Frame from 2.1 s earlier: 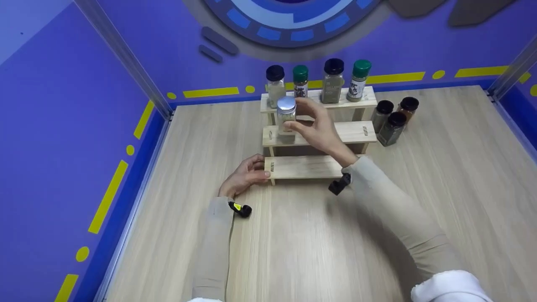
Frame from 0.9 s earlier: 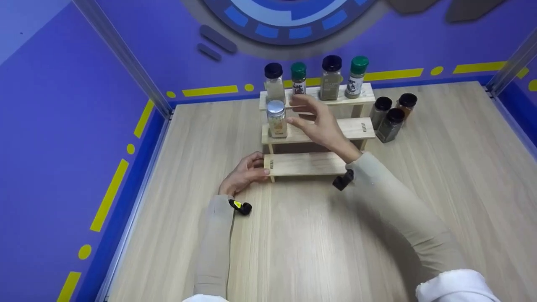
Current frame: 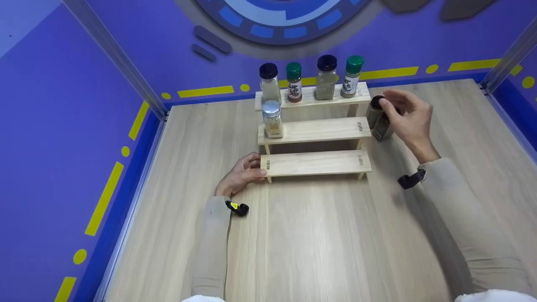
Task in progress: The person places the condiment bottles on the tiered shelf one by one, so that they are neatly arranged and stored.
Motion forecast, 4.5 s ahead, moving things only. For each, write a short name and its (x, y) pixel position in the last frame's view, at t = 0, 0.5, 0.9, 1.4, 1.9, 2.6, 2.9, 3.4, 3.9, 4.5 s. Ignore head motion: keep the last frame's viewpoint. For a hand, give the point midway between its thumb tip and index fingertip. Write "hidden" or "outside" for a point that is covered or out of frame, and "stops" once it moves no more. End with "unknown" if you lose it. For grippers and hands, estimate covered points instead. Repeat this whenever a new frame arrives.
black-capped jar of dark green herbs: (383, 127) (383, 127) (385, 126) (386, 126) (392, 115) (383, 100) (368, 97) (340, 95) (320, 97) (303, 111)
right hand: (385, 100) (394, 113) (394, 117) (388, 126) (394, 116) (387, 100) (373, 96) (344, 95) (322, 98) (306, 111)

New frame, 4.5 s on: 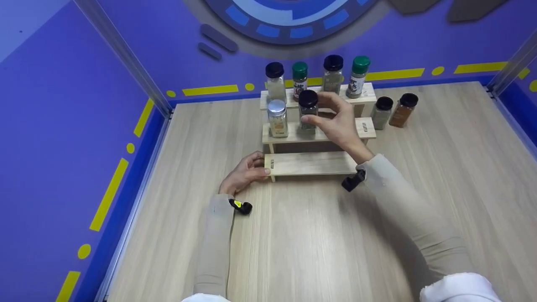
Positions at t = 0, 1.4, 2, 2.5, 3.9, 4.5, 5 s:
black-capped jar of orange spice: (404, 111) (404, 111) (404, 111) hidden (403, 111) (404, 110) (414, 96)
right hand: (312, 111) (314, 114) (352, 101) (390, 93) (406, 110) (404, 110) (415, 96)

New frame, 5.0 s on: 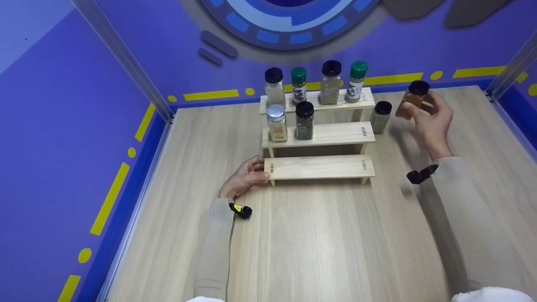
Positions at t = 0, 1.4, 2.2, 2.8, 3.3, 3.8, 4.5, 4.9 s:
black-capped jar of orange spice: (412, 100) (380, 95) (348, 107) (336, 116) (332, 119) stops
right hand: (413, 100) (384, 94) (353, 108) (341, 116) (337, 119) (343, 115) (376, 97) (388, 97)

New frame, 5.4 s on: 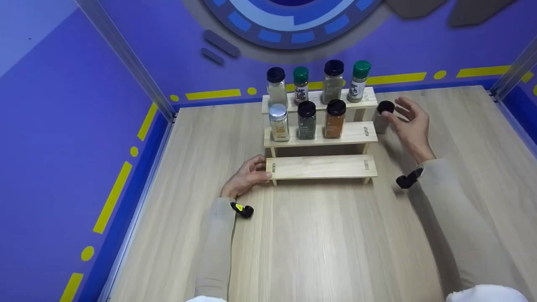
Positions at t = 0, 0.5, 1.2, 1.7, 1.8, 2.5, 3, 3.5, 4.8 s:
black-capped jar of gray-beige powder: (382, 117) (383, 117) (384, 116) (389, 114) (392, 113) (404, 102) (395, 105) (378, 109) (364, 117)
right hand: (393, 108) (385, 117) (384, 117) (391, 113) (394, 112) (405, 102) (395, 103) (380, 107) (365, 117)

